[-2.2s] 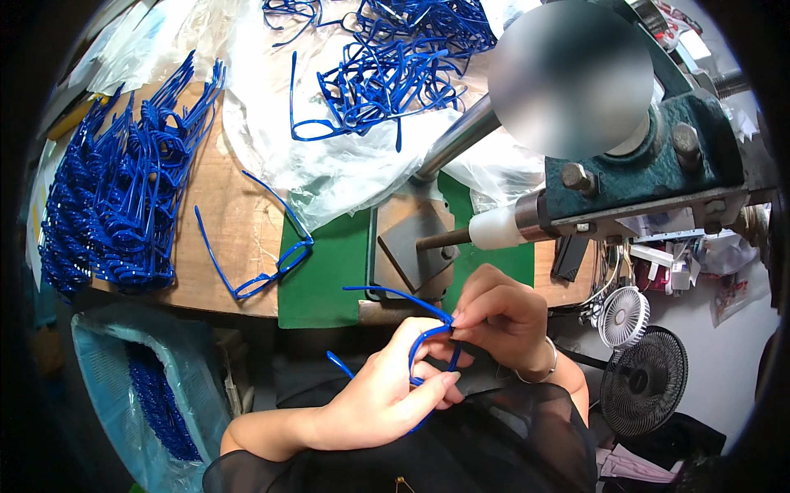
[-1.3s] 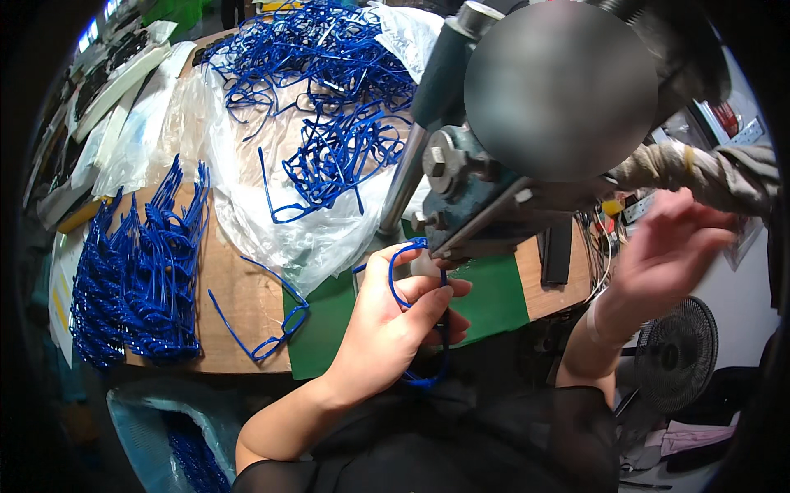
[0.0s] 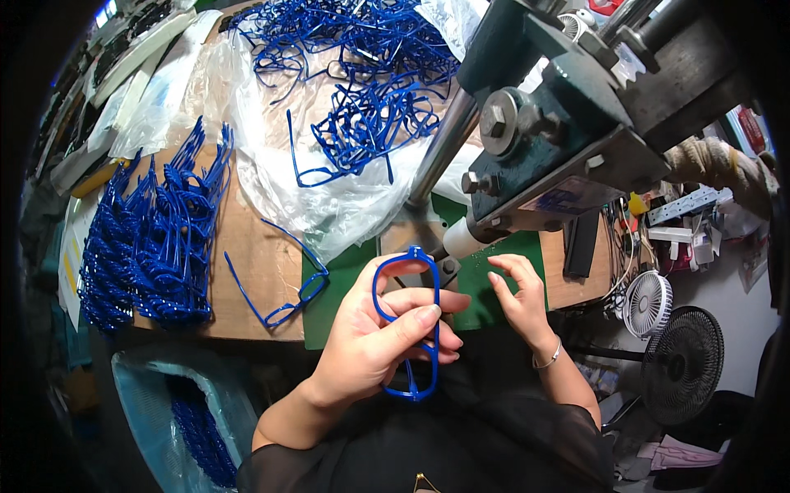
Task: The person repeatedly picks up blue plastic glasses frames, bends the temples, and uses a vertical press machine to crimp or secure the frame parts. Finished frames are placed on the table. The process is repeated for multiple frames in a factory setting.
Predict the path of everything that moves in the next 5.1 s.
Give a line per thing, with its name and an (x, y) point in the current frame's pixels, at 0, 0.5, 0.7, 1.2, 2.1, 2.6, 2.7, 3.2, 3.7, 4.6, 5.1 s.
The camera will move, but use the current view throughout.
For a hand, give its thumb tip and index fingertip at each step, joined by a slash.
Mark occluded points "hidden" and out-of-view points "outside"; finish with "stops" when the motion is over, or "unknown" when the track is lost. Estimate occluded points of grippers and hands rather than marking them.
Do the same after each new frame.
blue plastic glasses frame: (410, 322) (301, 297) (292, 291) (283, 307) stops
blue plastic glasses frame: hidden hidden hidden hidden hidden hidden hidden hidden (351, 58) (297, 269) (321, 211)
tangled bunch of blue glasses frames: (370, 127) (370, 127) (370, 127) (370, 127) (402, 108) (334, 145) (348, 140) (336, 145) (340, 165) stops
left hand: (429, 310)/(423, 265) (351, 299)/(342, 271) (318, 296)/(309, 273) (350, 172)/(345, 174) (380, 167)/(398, 120) (359, 189)/(347, 146) (379, 184)/(364, 131) (364, 170)/(354, 164) (350, 91)/(347, 90) (368, 329)/(291, 267) (363, 249)/(319, 208)
right hand: (493, 278)/(493, 262) (482, 290)/(486, 269) (481, 287)/(484, 271) (481, 288)/(484, 274) (483, 288)/(485, 278) (476, 286)/(478, 276) (485, 287)/(487, 280) (481, 284)/(483, 278) (485, 285)/(485, 278) (501, 442)/(491, 448) (506, 440)/(491, 439)

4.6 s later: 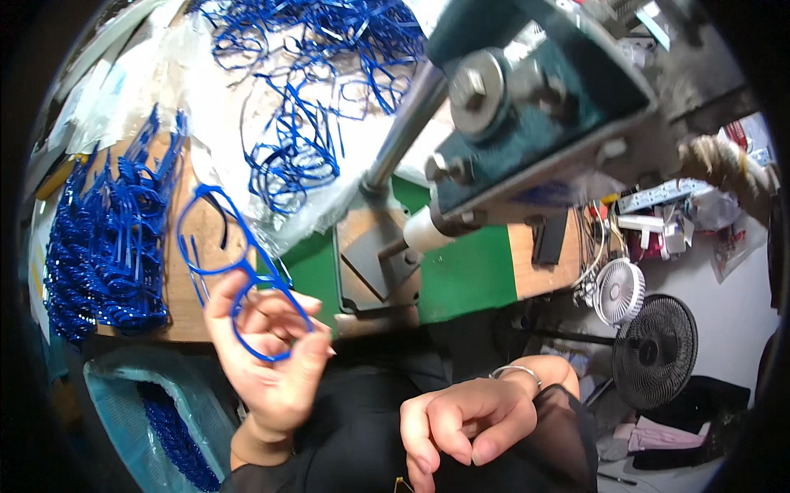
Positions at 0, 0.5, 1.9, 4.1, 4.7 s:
blue plastic glasses frame: (242, 269) (270, 200) (306, 239) (373, 269) (335, 264)
left hand: (322, 333)/(237, 266) (317, 241)/(268, 197) (370, 299)/(307, 241) (418, 335)/(381, 265) (394, 340)/(332, 253)
right hand: (477, 451)/(467, 457) (483, 459)/(466, 456) (436, 380)/(410, 374) (441, 284)/(445, 265) (459, 273)/(462, 258)

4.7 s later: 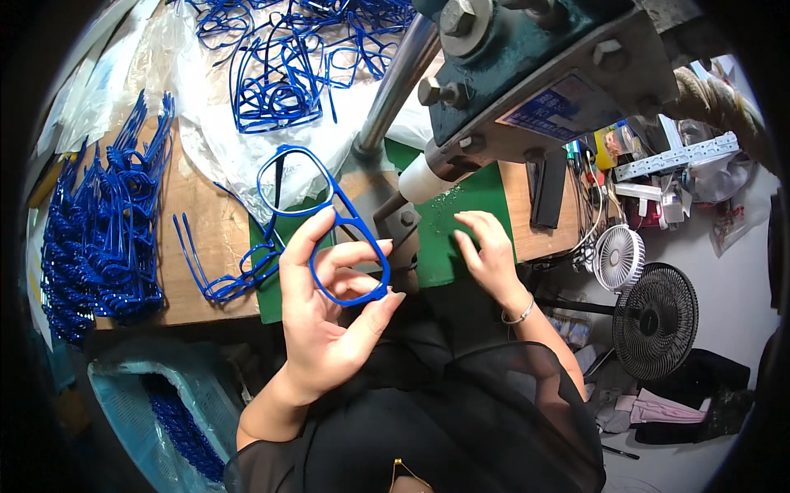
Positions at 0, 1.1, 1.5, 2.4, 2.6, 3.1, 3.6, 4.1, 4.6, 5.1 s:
blue plastic glasses frame: (331, 222) (345, 228) (355, 229) (363, 233) (365, 235) (357, 162) (398, 129) (408, 122) (330, 186) (331, 230)
cloth-wrapped press lever: (726, 111) (726, 111) (726, 111) (726, 111) (726, 111) (726, 111) (720, 161) (696, 234) (735, 131) (735, 131)
left hand: (395, 301)/(327, 210) (402, 308)/(348, 221) (394, 313)/(349, 223) (405, 316)/(361, 227) (405, 319)/(362, 230) (428, 253)/(357, 151) (462, 199)/(403, 125) (462, 196)/(425, 130) (407, 270)/(340, 169) (396, 302)/(322, 212)
right hand: (458, 237)/(460, 222) (458, 218)/(459, 224) (398, 299)/(407, 288) (404, 301)/(412, 292) (409, 308)/(411, 296) (490, 234)/(481, 223) unknown

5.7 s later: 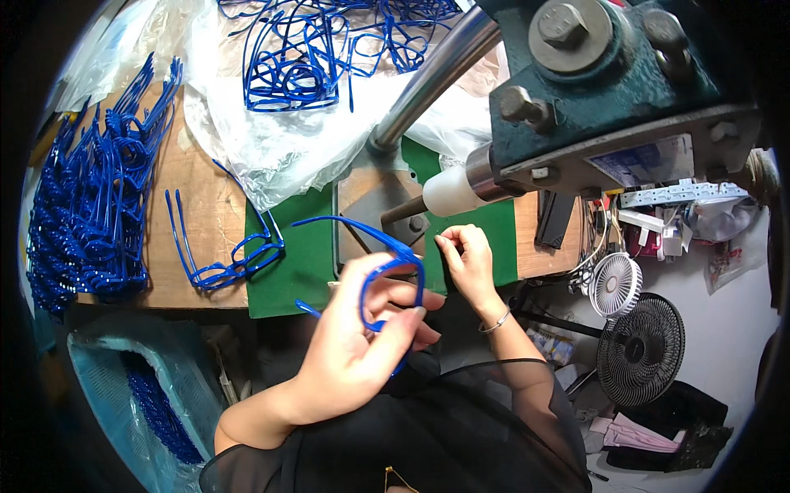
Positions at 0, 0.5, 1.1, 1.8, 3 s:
blue plastic glasses frame: (393, 320) (390, 337) (395, 339) (419, 259) (424, 249)
left hand: (409, 313)/(405, 263) (408, 354)/(411, 304) (414, 363)/(416, 310) (456, 240)/(432, 182) (461, 227)/(425, 173)
right hand: (442, 240)/(448, 238) (411, 307)/(422, 298) (417, 314)/(421, 300) (488, 234)/(494, 216) unknown

